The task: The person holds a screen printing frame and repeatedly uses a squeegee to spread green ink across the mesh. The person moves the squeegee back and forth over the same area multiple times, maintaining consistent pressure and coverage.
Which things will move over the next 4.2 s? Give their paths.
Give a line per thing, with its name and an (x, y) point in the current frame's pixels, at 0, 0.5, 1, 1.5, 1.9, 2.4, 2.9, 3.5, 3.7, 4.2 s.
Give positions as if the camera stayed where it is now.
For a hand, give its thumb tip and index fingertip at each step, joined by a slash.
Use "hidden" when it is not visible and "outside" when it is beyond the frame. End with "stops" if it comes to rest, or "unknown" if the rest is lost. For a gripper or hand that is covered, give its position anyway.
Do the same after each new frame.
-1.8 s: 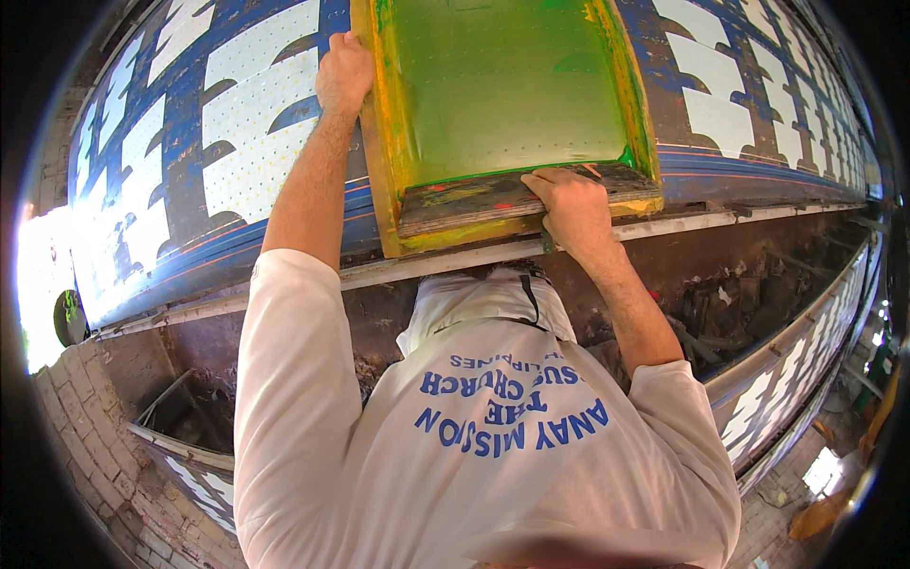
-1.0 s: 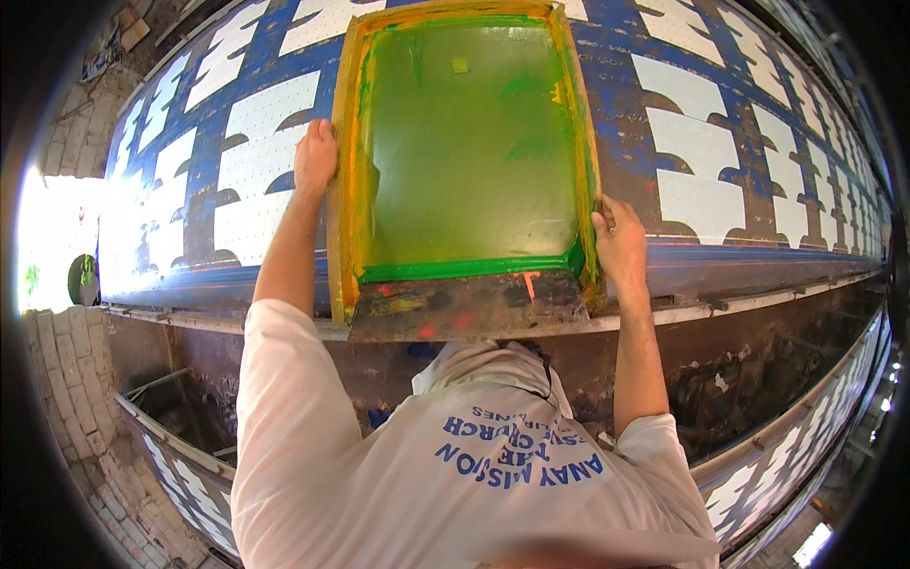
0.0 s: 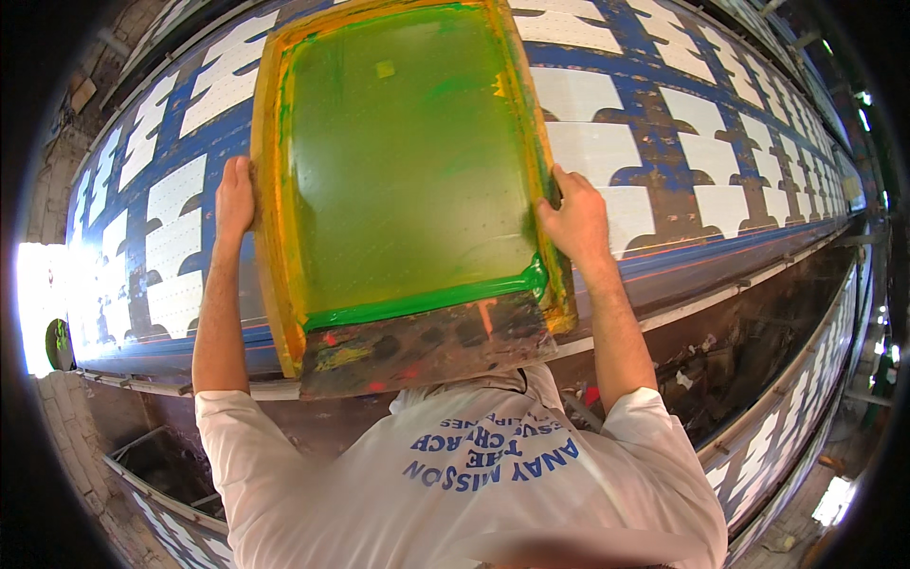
yellow wooden screen printing frame with green mesh: (402, 168) (568, 156) (564, 168) (555, 177) (565, 176) (562, 177) (557, 177) (558, 173) (557, 177) (557, 182)
dark paint-stained wooden squeegee: (425, 346) (425, 346) (425, 346) (569, 310) (583, 290) (582, 272) (535, 95) (515, 43) (519, 60) (564, 245)
left hand: (241, 160)/(245, 162) (418, 127)/(407, 132) (421, 136)/(408, 142) (431, 133)/(418, 137) (440, 132)/(428, 136) (443, 134)/(432, 137) (436, 144)/(428, 150) (430, 147)/(423, 155) (431, 147)/(422, 154) (433, 137)/(421, 141)
right hand: (544, 202)/(558, 167) (659, 208)/(669, 182) (653, 214)/(664, 188) (624, 327)/(601, 307) (632, 302)/(613, 284) (617, 284)/(598, 261) (560, 98)/(546, 90) (536, 41)/(532, 38) (546, 57)/(541, 55) (602, 246)/(592, 238)

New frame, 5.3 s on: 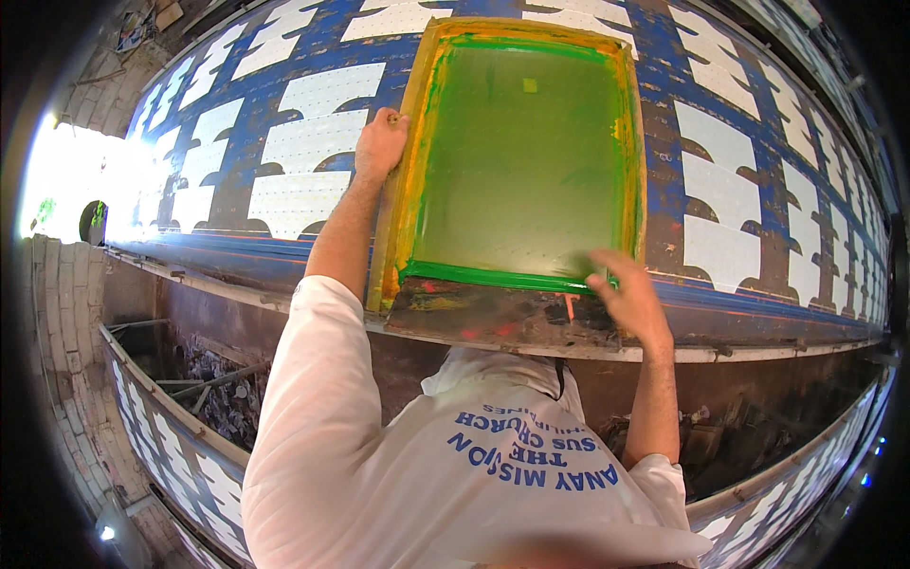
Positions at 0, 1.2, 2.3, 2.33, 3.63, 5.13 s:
yellow wooden screen printing frame with green mesh: (519, 164) (587, 158) (712, 208) (712, 209) (705, 215) (699, 208)
dark paint-stained wooden squeegee: (502, 317) (502, 317) (502, 317) (502, 317) (690, 316) (690, 92)
left hand: (406, 118)/(393, 114) (430, 101)/(416, 98) (621, 147)/(596, 138) (621, 147)/(595, 140) (641, 140)/(619, 133) (631, 149)/(612, 149)
right hand: (592, 286)/(597, 256) (677, 254)/(685, 238) (759, 290)/(765, 268) (758, 290)/(765, 268) (728, 331)/(721, 305) (710, 101)/(707, 94)

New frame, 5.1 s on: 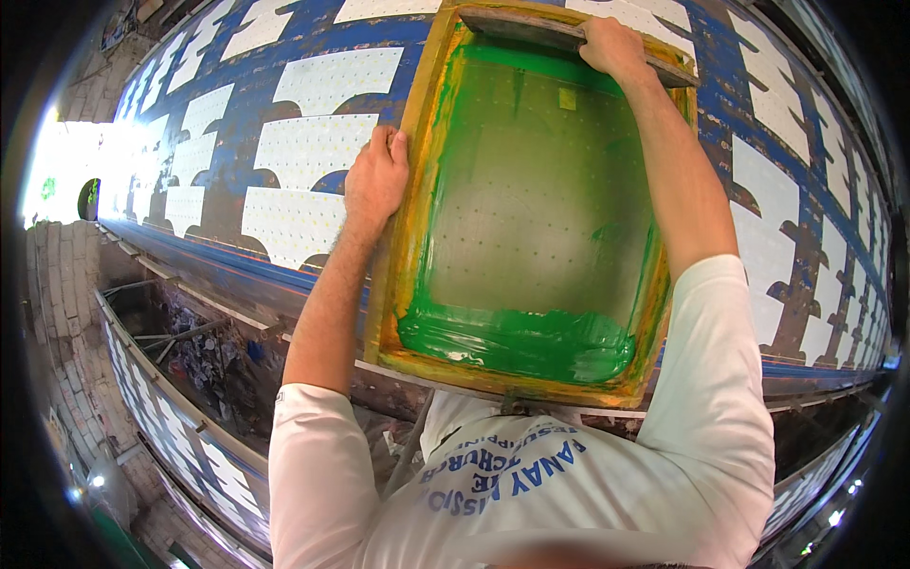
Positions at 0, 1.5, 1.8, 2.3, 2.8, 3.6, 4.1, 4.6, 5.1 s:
yellow wooden screen printing frame with green mesh: (537, 199) (550, 201) (549, 192) (552, 204) (561, 198) (751, 259) (747, 264) (727, 258) (732, 269)
dark paint-stained wooden squeegee: (580, 41) (508, 367) (509, 379) (513, 380) (513, 380) (513, 380) (513, 380) (698, 380) (722, 385)
left hand: (400, 135)/(391, 136) (420, 121)/(402, 110) (407, 119)/(392, 112) (399, 124)/(384, 120) (395, 121)/(378, 116) (669, 186)/(649, 165) (670, 185)/(648, 168) (678, 186)/(654, 166) (687, 189)/(662, 167)
right hand: (587, 47)/(588, 39) (523, 383)/(518, 355) (546, 405)/(546, 370) (634, 320)/(660, 295) (651, 326)/(670, 295) (770, 348)/(781, 324) (771, 345)/(786, 325) (727, 409)/(724, 392) (740, 397)/(737, 376)

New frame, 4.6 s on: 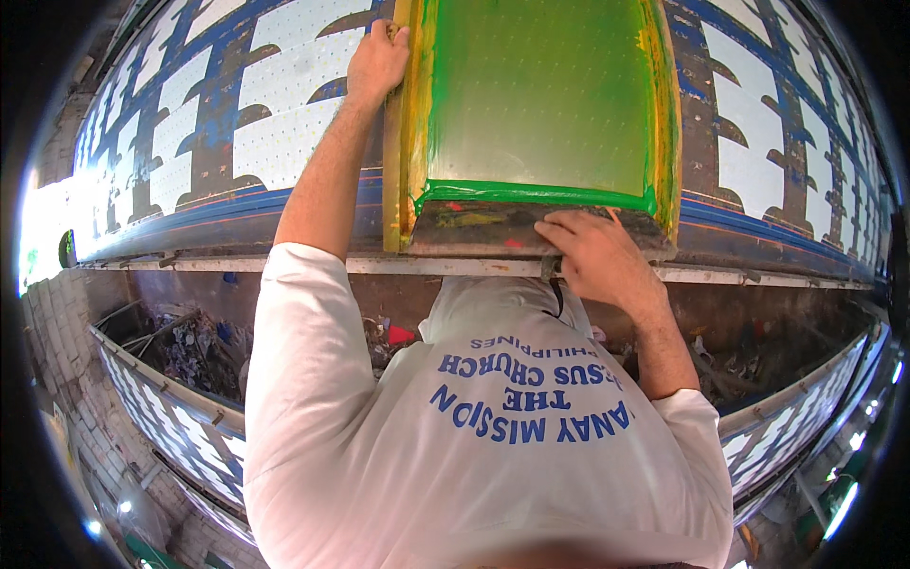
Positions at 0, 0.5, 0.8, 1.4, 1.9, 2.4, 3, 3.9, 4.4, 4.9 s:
yellow wooden screen printing frame with green mesh: (537, 83) (539, 88) (535, 81) (535, 81) (530, 83) (538, 90) (541, 90) (548, 71) (555, 67) (722, 105)
dark paint-stained wooden squeegee: (537, 230) (544, 218) (538, 178) outside outside (550, 127) (546, 213) (549, 239) stops
left hand: (405, 29)/(388, 28) (411, 27)/(394, 24) (405, 24)/(396, 29) (391, 34)/(386, 40) (388, 34)/(381, 42) (391, 25)/(386, 30) (394, 22)/(387, 25) (381, 32)/(366, 35) (370, 29)/(356, 31) (599, 18)/(570, 11)
right hand: (573, 256)/(548, 227) (594, 237)/(568, 203) (581, 198)/(559, 164) outside outside (577, 134)/(562, 121) (579, 228)/(557, 203) (647, 184)/(657, 163) (670, 185)/(680, 159) (771, 207)/(773, 187)

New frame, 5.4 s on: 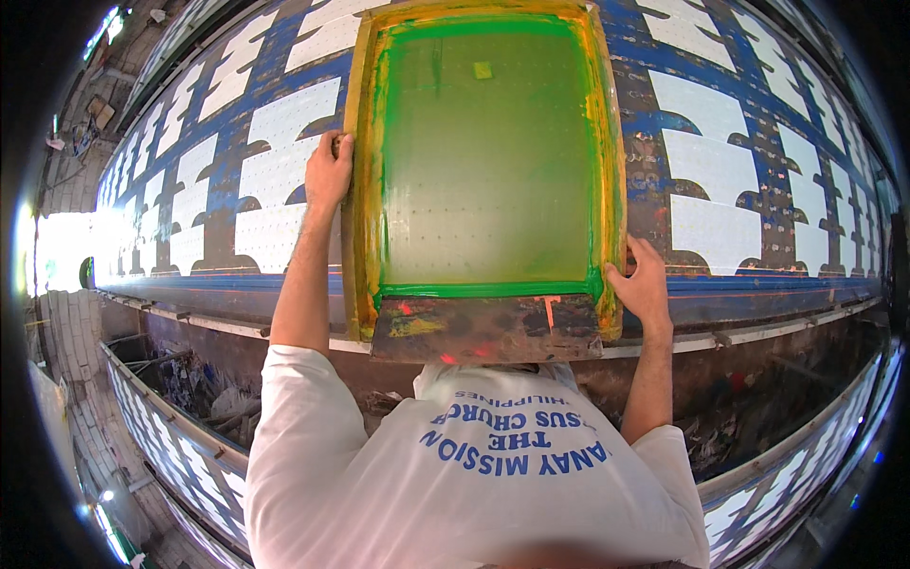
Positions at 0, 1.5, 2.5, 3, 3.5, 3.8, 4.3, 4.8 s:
yellow wooden screen printing frame with green mesh: (485, 159) (487, 183) (482, 178) (480, 180) (473, 174) (473, 174) (495, 165) (494, 171)
dark paint-stained wooden squeegee: (486, 329) (493, 306) (487, 40) (487, 32) (494, 248) (493, 282) (481, 323) (505, 331)
left hand: (349, 137)/(341, 135) (364, 128)/(364, 127) (350, 139)/(353, 146) (352, 140)/(352, 150) (360, 130)/(362, 139) (365, 129)/(366, 136) (363, 132)/(355, 131) (345, 136)/(338, 137)
right hand: (612, 265)/(621, 236) (521, 325)/(497, 293) (496, 45)/(491, 38) (496, 34)/(498, 30) (533, 248)/(508, 229) (531, 294)/(504, 270) (502, 339)/(487, 307) (597, 259)/(615, 238)

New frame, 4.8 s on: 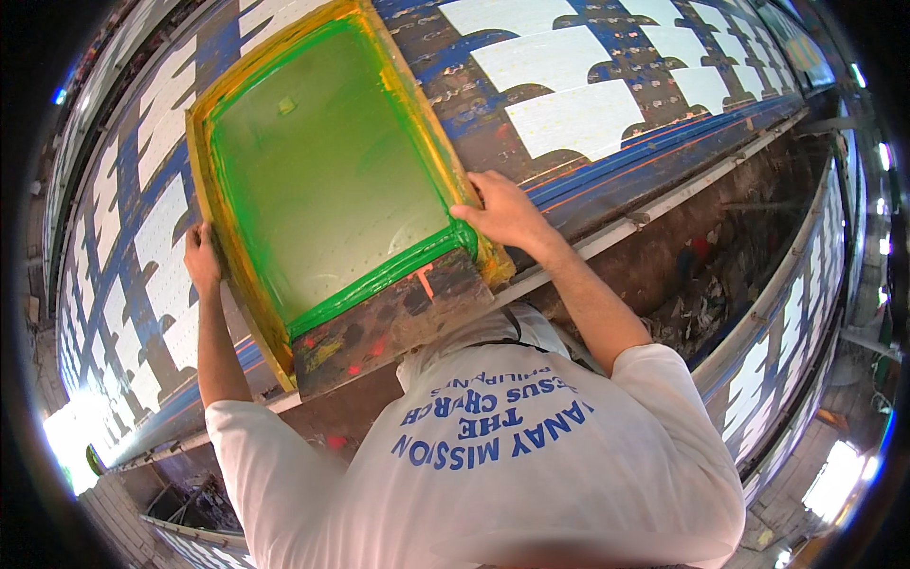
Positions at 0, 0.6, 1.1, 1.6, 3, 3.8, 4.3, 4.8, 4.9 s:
yellow wooden screen printing frame with green mesh: (330, 182) (323, 184) (447, 99) (549, 81) (524, 98) (542, 97) stops
dark paint-stained wooden squeegee: (392, 323) (392, 323) (392, 323) (392, 323) (587, 203) (622, 185) (563, 89) outside outside
left hand: (205, 222)/(203, 225) (199, 232)/(198, 231) (256, 136)/(250, 142) (382, 88)/(362, 97) (399, 82)/(374, 91) (418, 74)/(400, 84) (406, 75)/(400, 87) (408, 83)/(399, 98) (408, 84)/(398, 98)
right hand: (457, 210)/(470, 180) (458, 207)/(465, 181) (587, 130)/(587, 115) (653, 125)/(650, 113) (636, 202)/(622, 189) (650, 182)/(624, 165) (581, 89)/(559, 81) outside outside

